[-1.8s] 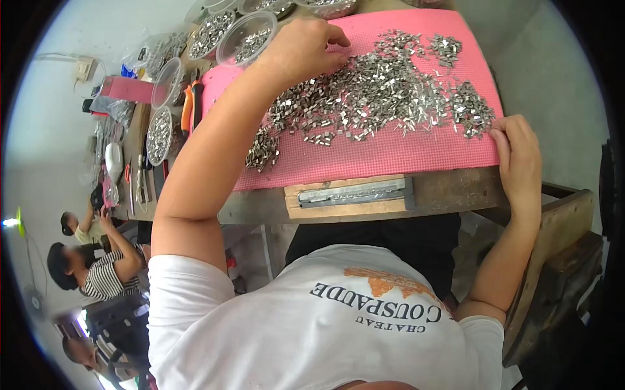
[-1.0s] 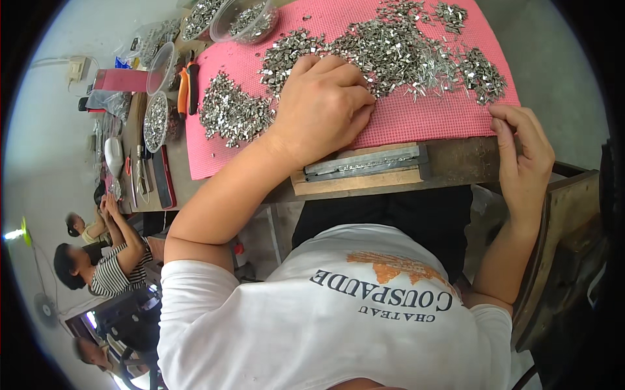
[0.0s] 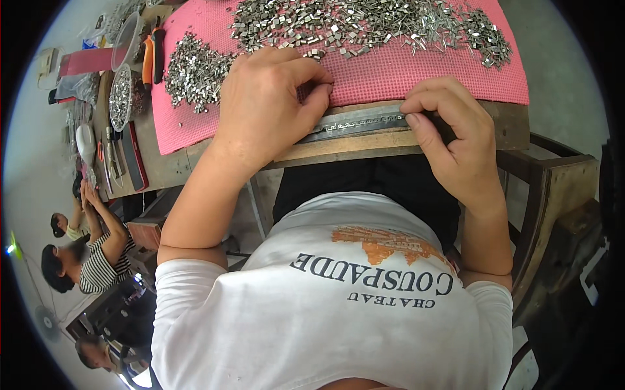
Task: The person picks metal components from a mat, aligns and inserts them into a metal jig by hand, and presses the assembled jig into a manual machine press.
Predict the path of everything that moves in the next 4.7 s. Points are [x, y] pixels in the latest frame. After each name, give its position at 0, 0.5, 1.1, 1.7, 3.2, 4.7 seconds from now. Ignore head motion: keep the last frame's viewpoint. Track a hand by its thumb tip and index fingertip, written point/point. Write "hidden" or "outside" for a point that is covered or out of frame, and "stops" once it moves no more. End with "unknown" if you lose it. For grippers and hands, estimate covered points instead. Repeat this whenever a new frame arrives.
left hand: [320, 89]/[319, 82] [360, 113]/[365, 104] [365, 117]/[378, 110] [370, 49]/[368, 33] [351, 80]/[355, 73] [360, 101]/[361, 91]
right hand: [414, 115]/[414, 109] [415, 119]/[407, 107] [423, 113]/[410, 88] [407, 40]/[406, 30] [476, 81]/[467, 68] [402, 117]/[404, 112]

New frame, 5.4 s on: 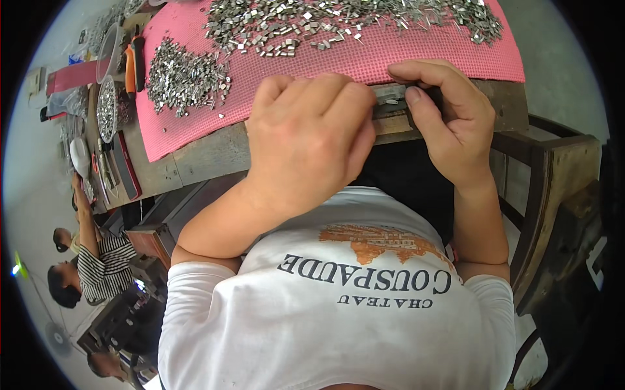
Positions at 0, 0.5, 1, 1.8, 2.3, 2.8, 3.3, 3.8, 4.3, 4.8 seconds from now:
left hand: [350, 111]/[362, 101] [321, 172]/[340, 145] [203, 360]/[200, 377] [189, 135]/[183, 124] [193, 131]/[183, 132] [196, 139]/[191, 139] [211, 130]/[205, 127] [282, 128]/[280, 123] [286, 125]/[287, 115] [290, 125]/[291, 116]
right hand: [414, 89]/[399, 69] [409, 100]/[393, 83] [397, 126]/[379, 97] [248, 128]/[226, 120] [256, 102]/[251, 95] [253, 101]/[248, 95] [308, 126]/[298, 118] [320, 122]/[311, 114] [325, 121]/[306, 112] [339, 111]/[311, 96]

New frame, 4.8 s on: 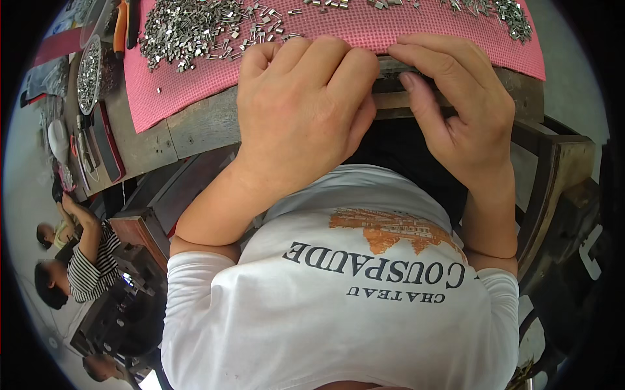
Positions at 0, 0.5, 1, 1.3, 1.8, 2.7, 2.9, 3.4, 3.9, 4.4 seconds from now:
small silver metal component: [241, 70] [241, 70] [241, 70] [241, 70] [241, 70] [369, 65] [394, 66] hidden hidden hidden
left hand: [346, 83]/[360, 69] [228, 67]/[199, 32] [222, 69]/[229, 53] [222, 62]/[216, 55] [231, 70]/[228, 63] [335, 69]/[345, 59] [367, 71]/[376, 63] [370, 71]/[379, 67] [319, 71]/[329, 42] [241, 55]/[247, 37]
right hand: [415, 74]/[397, 49] [390, 65]/[365, 45] [282, 25]/[287, 20] [305, 14]/[302, 7] [427, 73]/[422, 65] [419, 76]/[412, 69] [421, 73]/[411, 59] [439, 64]/[430, 38] [429, 70]/[420, 41] [309, 50]/[295, 34]

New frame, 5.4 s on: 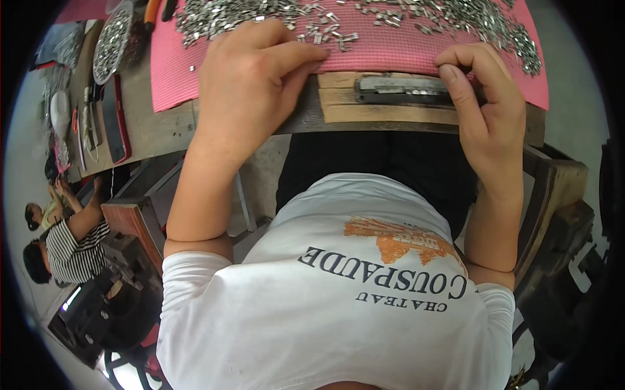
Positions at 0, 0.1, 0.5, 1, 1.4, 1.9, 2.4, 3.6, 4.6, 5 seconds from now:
small silver metal component: [322, 50] [322, 50] [322, 50] [322, 50] [424, 80] hidden hidden hidden hidden hidden
left hand: [307, 65]/[315, 54] [309, 58]/[308, 51] [316, 59]/[303, 55] [320, 54]/[313, 49] [406, 75]/[419, 69] [431, 87]/[442, 85] [338, 45]/[344, 18] [365, 32]/[364, 21] [402, 58]/[411, 51] [443, 76]/[441, 69]
right hand: [445, 67]/[445, 63] [449, 80]/[448, 75] [461, 91]/[460, 87] [455, 90]/[458, 85] [461, 96]/[459, 76] [480, 93]/[482, 72] [487, 98]/[491, 79] [524, 71]/[523, 67] [481, 101]/[488, 94] [475, 101]/[485, 92]

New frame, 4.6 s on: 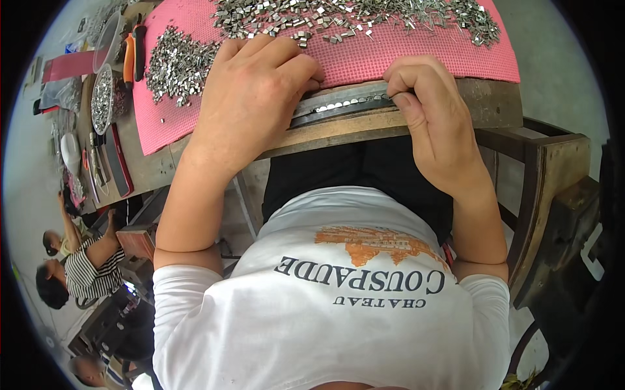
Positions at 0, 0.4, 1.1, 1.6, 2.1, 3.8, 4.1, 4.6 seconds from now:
left hand: [306, 83]/[310, 74] [338, 89]/[334, 84] [361, 97]/[364, 92] [384, 44]/[394, 28] [405, 27]/[425, 26] [373, 96]/[372, 87] stops
right hand: [395, 99]/[395, 90] [391, 101]/[392, 89] [434, 86]/[429, 66] [473, 46]/[473, 38] [484, 45]/[491, 40] [412, 97]/[420, 89] [403, 95]/[411, 90] [403, 96]/[412, 90]

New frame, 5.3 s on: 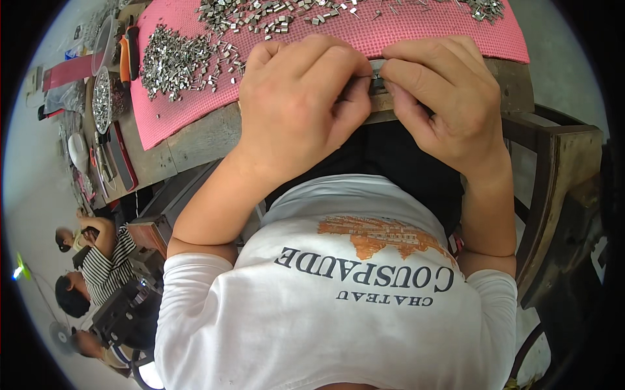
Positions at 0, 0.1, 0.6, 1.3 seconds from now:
long grey metal jig: [377, 78] [377, 78] [368, 75] [531, 290]
left hand: [355, 82]/[358, 75] [357, 83]/[359, 77] [344, 100]/[362, 51] [535, 288]/[565, 291]
right hand: [399, 81]/[392, 71] [400, 83]/[392, 72] [416, 84]/[417, 52] [524, 322]/[523, 276]

